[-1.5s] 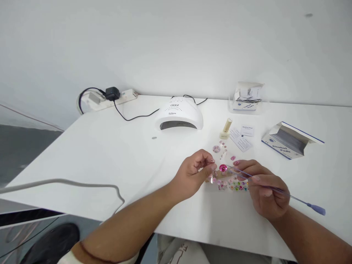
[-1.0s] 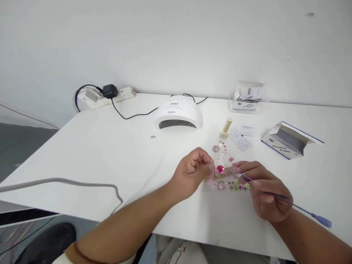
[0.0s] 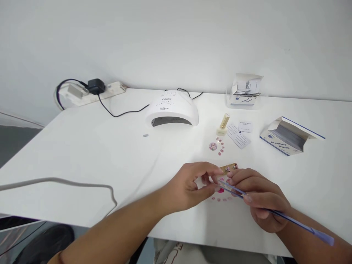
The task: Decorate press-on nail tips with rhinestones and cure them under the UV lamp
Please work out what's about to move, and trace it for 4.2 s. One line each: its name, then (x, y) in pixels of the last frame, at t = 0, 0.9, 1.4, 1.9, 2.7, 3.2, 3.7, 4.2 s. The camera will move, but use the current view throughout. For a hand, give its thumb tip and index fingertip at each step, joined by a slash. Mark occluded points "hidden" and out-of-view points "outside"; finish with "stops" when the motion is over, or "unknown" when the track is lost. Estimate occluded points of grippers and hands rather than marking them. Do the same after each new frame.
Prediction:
purple tweezers: (276, 212) (275, 205) (276, 206) (236, 222) (251, 219) (262, 217) (260, 214) (265, 209)
clear rhinestone sheet with magenta gem: (223, 187) (216, 187) (214, 184) (208, 183) (212, 191) (210, 189) (212, 187) (213, 186)
left hand: (215, 186)/(222, 174) (212, 181)/(220, 181) (212, 177)/(216, 178) (203, 176)/(210, 179) (205, 186)/(211, 189) (208, 183)/(212, 184) (210, 180)/(213, 170) (210, 180)/(213, 167)
right hand: (264, 219)/(246, 203) (271, 219)/(255, 201) (270, 217)/(254, 199) (239, 241)/(241, 246) unknown

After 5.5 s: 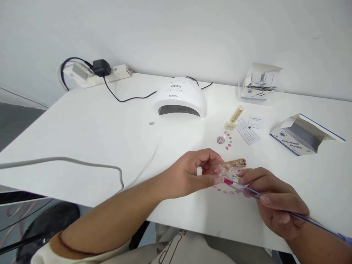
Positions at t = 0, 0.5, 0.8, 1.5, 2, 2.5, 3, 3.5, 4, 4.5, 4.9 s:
purple tweezers: (286, 211) (285, 210) (287, 208) (287, 202) (286, 193) (288, 195) (286, 185) (290, 190) (292, 204) (288, 187) (290, 194)
clear rhinestone sheet with magenta gem: (228, 180) (224, 182) (222, 185) (223, 186) (222, 186) (223, 185) (224, 186) (224, 185) stops
left hand: (219, 180)/(222, 169) (219, 176)/(226, 179) (221, 178)/(226, 180) (219, 177)/(226, 179) (219, 179)/(228, 181) stops
right hand: (281, 224)/(263, 205) (281, 226)/(262, 207) (282, 223)/(265, 201) (284, 215)/(268, 197) (290, 205)/(268, 191) (290, 206)/(270, 191) (288, 193)/(270, 184) (291, 201)/(271, 189) (285, 214)/(270, 196) (288, 196)/(270, 187) (289, 203)/(271, 190)

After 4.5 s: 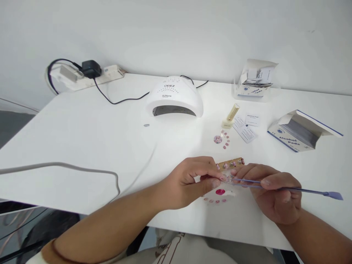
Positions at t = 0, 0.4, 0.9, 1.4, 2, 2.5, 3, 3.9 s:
purple tweezers: (287, 188) (289, 196) (287, 190) (283, 185) (278, 178) (285, 187) (275, 176) (281, 181)
right hand: (287, 197)/(268, 189) (288, 204)/(269, 192) (288, 196)/(269, 189) (286, 190)/(269, 186) (285, 183)/(268, 182) (286, 191)/(269, 187) (283, 179)/(267, 180) (286, 186)/(267, 184)

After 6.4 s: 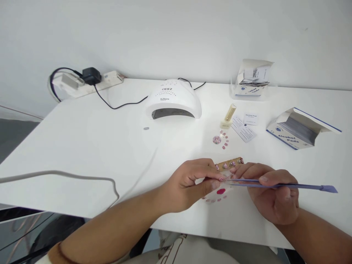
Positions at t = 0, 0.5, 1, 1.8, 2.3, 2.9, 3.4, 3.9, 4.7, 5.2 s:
purple tweezers: (282, 186) (287, 195) (288, 196) (289, 196) (283, 192) (275, 183) (275, 190) (276, 192) (275, 177) (274, 178)
clear rhinestone sheet with magenta gem: (222, 187) (222, 186) (224, 185) (224, 189) (222, 193) (220, 198) (220, 197) (221, 196) (219, 198) (219, 198)
left hand: (217, 182)/(231, 183) (216, 182)/(231, 182) (217, 182)/(231, 177) (217, 185)/(234, 183) (216, 187)/(230, 189) (214, 191)/(231, 196) (214, 193)/(234, 194) (215, 191)/(232, 196) (215, 190)/(230, 195) (216, 188)/(228, 192)
right hand: (286, 193)/(267, 187) (290, 204)/(270, 193) (290, 205)/(269, 192) (294, 206)/(272, 193) (293, 207)/(266, 192) (293, 196)/(265, 188) (294, 209)/(265, 194) (292, 207)/(263, 195) (277, 184)/(255, 179) (274, 185)/(260, 179)

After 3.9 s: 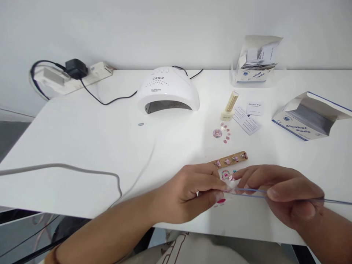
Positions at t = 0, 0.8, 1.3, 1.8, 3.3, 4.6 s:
purple tweezers: (291, 197) (290, 178) (289, 179) (289, 179) (293, 184) (292, 137)
clear rhinestone sheet with magenta gem: (223, 196) (222, 198) (221, 198) (221, 198) (216, 190) (192, 136)
left hand: (216, 192)/(236, 198) (217, 191)/(234, 196) (218, 189)/(232, 193) (218, 188)/(232, 193) (210, 177)/(218, 168) (217, 161)/(222, 149)
right hand: (313, 215)/(276, 202) (292, 186)/(265, 181) (288, 186)/(271, 181) (287, 184)/(272, 179) (293, 189)/(277, 186) (289, 134)/(284, 135)

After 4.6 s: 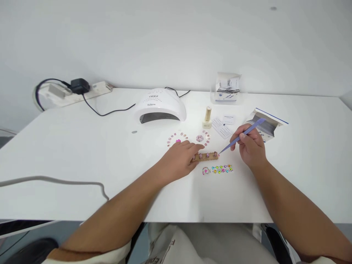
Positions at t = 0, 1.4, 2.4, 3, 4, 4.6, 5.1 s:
left hand: (197, 159)/(202, 150) (212, 154)/(211, 156) (213, 153)/(211, 155) (212, 154)/(211, 156) (213, 155)/(212, 156) stops
right hand: (240, 134)/(238, 134) (234, 134)/(232, 134) (234, 133)/(231, 133) (233, 134)/(231, 134) (233, 135)/(232, 135) stops

